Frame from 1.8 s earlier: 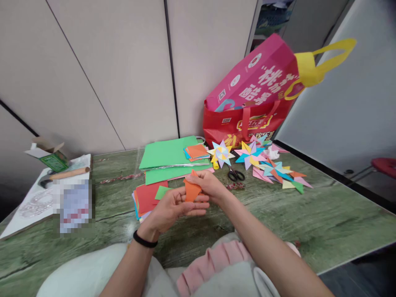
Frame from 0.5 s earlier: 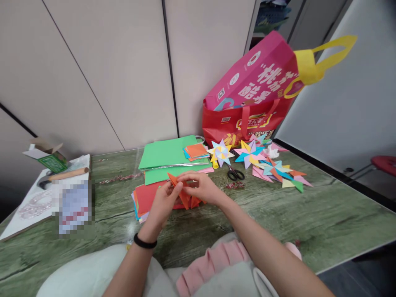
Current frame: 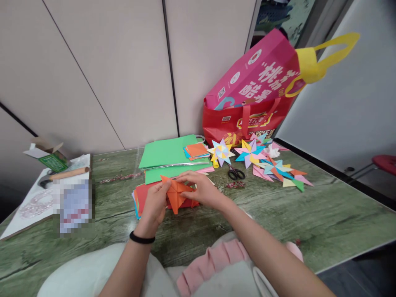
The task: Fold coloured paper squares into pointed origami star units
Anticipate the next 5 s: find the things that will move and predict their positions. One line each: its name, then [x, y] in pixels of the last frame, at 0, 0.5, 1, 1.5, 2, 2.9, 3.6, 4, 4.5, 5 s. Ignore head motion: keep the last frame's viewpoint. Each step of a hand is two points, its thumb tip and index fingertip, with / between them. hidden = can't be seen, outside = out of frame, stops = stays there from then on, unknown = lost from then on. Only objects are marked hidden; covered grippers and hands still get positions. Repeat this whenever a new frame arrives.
orange origami unit: [176, 193] [178, 189] [174, 190] [175, 191] [174, 192] [173, 194] [173, 192] [176, 180] [174, 183] [172, 184]
left hand: [175, 181]/[174, 187] [182, 183]/[179, 182] [173, 178]/[171, 182] [176, 179]/[175, 182] [178, 181]/[177, 183] [185, 186]/[182, 186] [179, 177]/[185, 183] [186, 186]/[182, 178] [182, 184]/[176, 174] [177, 179]/[178, 178]
right hand: [182, 195]/[173, 185] [184, 178]/[181, 182] [186, 172]/[186, 186] [183, 189]/[183, 182] [184, 190]/[180, 186] [180, 188]/[182, 185] [180, 185]/[177, 177] [184, 179]/[180, 173] [184, 181]/[177, 173] [183, 183]/[177, 175]

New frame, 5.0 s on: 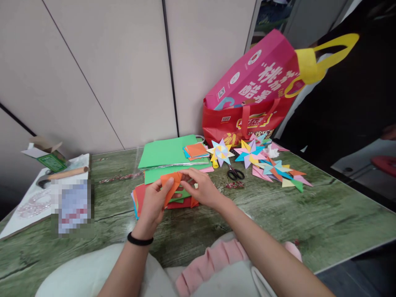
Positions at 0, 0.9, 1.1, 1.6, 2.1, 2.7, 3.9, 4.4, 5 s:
orange origami unit: [171, 184] [172, 184] [174, 186] [173, 185] [176, 186] [183, 172] [180, 172] [178, 174] [174, 176]
left hand: [177, 179]/[178, 178] [178, 182]/[178, 181] [179, 181]/[174, 174] [179, 183]/[170, 170] [176, 179]/[172, 170] [186, 186]/[181, 176] [181, 184]/[178, 172] [177, 186]/[170, 168] [174, 184]/[166, 165]
right hand: [182, 183]/[177, 176] [181, 184]/[173, 176] [183, 180]/[177, 176] [181, 182]/[178, 179] [183, 180]/[177, 172] [187, 172]/[189, 172] [189, 177]/[187, 167] [189, 179]/[182, 171] [189, 179]/[178, 172]

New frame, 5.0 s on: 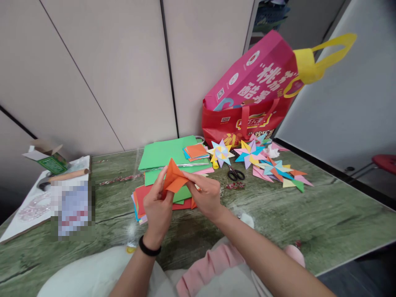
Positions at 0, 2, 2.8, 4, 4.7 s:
orange origami unit: [174, 177] [172, 188] [180, 186] [171, 183] [180, 195]
left hand: [174, 186]/[166, 166] [178, 183]/[175, 183] [183, 185]/[182, 192] [180, 183]/[176, 194] [174, 185]/[172, 172]
right hand: [189, 180]/[178, 174] [183, 184]/[175, 182] [187, 181]/[179, 177] [182, 179]/[183, 182] [182, 189]/[179, 176]

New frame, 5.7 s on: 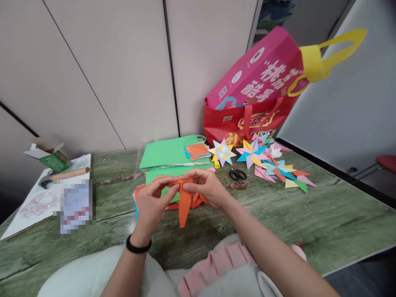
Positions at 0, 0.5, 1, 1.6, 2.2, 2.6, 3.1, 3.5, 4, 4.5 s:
orange origami unit: [184, 197] [177, 198] [179, 180] [182, 175] [179, 181] [184, 182] [182, 181] [184, 182] [184, 181] [181, 182]
left hand: [178, 186]/[178, 181] [179, 185]/[181, 185] [178, 185]/[183, 183] [180, 183]/[172, 169] [180, 185]/[176, 179] [184, 188]/[182, 179] [181, 186]/[181, 179] [179, 185]/[177, 187] [182, 182]/[181, 192] [189, 190]/[188, 190]
right hand: [184, 188]/[182, 179] [182, 188]/[182, 182] [186, 179]/[183, 173] [185, 182]/[187, 168] [182, 187]/[186, 180] [187, 184]/[182, 181] [185, 184]/[180, 182] [181, 189]/[180, 188] [183, 184]/[184, 181] [182, 187]/[186, 178]

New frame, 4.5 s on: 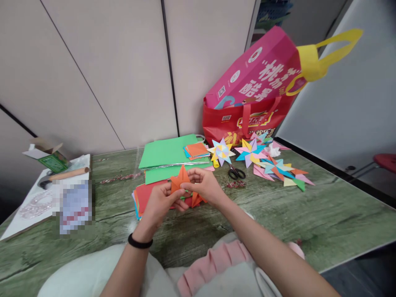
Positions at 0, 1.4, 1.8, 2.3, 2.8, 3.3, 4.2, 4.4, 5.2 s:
orange origami unit: [180, 181] [187, 176] [198, 178] [202, 192] [213, 195] [226, 199] stops
green paper square: hidden hidden [181, 192] [183, 192] [178, 184] [147, 165] [181, 172] [181, 172] [186, 197]
green paper square: [179, 200] [179, 200] [179, 200] [179, 200] [179, 200] [171, 194] [171, 201] stops
bunch of folded orange paper units: [197, 199] [197, 199] [197, 199] [206, 199] [215, 199] [224, 198] stops
left hand: [188, 190]/[187, 190] [190, 188]/[184, 196] [176, 193]/[177, 188] [174, 203]/[176, 186] [173, 196]/[171, 179] [155, 173]/[144, 171] [185, 187]/[176, 174] [184, 188]/[172, 168] [182, 187]/[183, 184]
right hand: [181, 186]/[185, 178] [194, 174]/[193, 170] [205, 168]/[200, 167] [200, 179]/[196, 177] [205, 191]/[200, 191] [193, 204]/[182, 190] [180, 182]/[182, 164] [181, 184]/[180, 168] [187, 188]/[183, 184]

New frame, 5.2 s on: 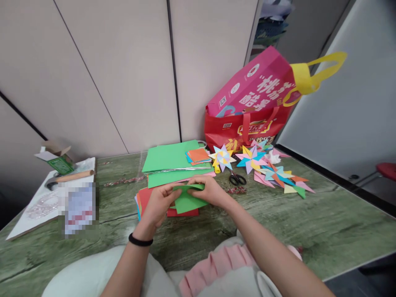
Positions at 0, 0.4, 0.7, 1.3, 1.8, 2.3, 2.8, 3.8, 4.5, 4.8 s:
green paper square: [189, 199] [176, 179] [178, 177] [182, 178] [185, 177] [187, 180] [186, 180] stops
left hand: [185, 190]/[185, 188] [174, 180]/[170, 191] [173, 179]/[169, 190] [179, 182]/[178, 176] [183, 186]/[177, 177] [184, 188]/[181, 178] [182, 186]/[178, 180] [183, 188]/[181, 182] [182, 188]/[180, 185] [186, 195]/[187, 192]
right hand: [189, 191]/[186, 188] [181, 194]/[182, 187] [177, 204]/[177, 197] [183, 189]/[182, 190] [183, 186]/[188, 178] [185, 186]/[188, 182] [187, 183]/[186, 181] [187, 185]/[188, 180] [187, 186]/[188, 180] [187, 192]/[188, 187]

